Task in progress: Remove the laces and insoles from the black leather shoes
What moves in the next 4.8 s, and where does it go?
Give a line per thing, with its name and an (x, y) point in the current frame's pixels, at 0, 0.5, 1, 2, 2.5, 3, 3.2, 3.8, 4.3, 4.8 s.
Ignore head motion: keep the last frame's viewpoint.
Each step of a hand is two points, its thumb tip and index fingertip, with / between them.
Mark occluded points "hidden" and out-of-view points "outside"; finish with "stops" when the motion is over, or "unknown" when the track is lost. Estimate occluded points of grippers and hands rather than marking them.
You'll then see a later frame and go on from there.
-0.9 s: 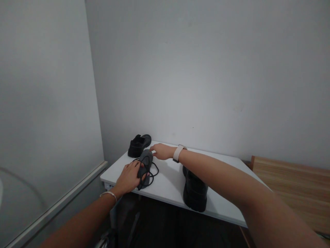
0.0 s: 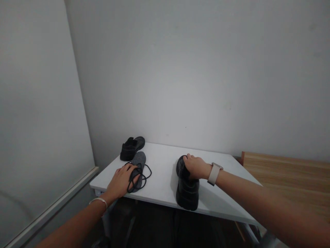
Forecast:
gray insole: hidden hidden hidden hidden hidden hidden (188, 170) (188, 171) (192, 141) (144, 176)
left hand: (138, 175)/(139, 168) (138, 175)/(139, 169) (138, 175)/(139, 169) (138, 175)/(139, 169) (138, 175)/(141, 168) (138, 176)/(142, 168) (138, 176)/(141, 168) (138, 176)/(141, 168) (138, 176)/(142, 168) (135, 176)/(140, 159)
right hand: (190, 178)/(186, 162) (191, 160)/(190, 162) (190, 157)/(193, 160) unknown

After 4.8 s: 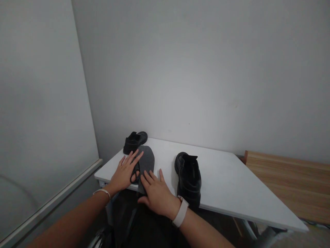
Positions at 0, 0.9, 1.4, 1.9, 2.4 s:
black leather shoe: (189, 180) (166, 153) (155, 140) (155, 145) (155, 145)
left hand: (137, 169)/(142, 153) (135, 169)/(142, 166) stops
right hand: (138, 194)/(139, 174) (163, 156)/(165, 156) (145, 148)/(148, 144) (209, 148)/(207, 149) (217, 155)/(216, 155)

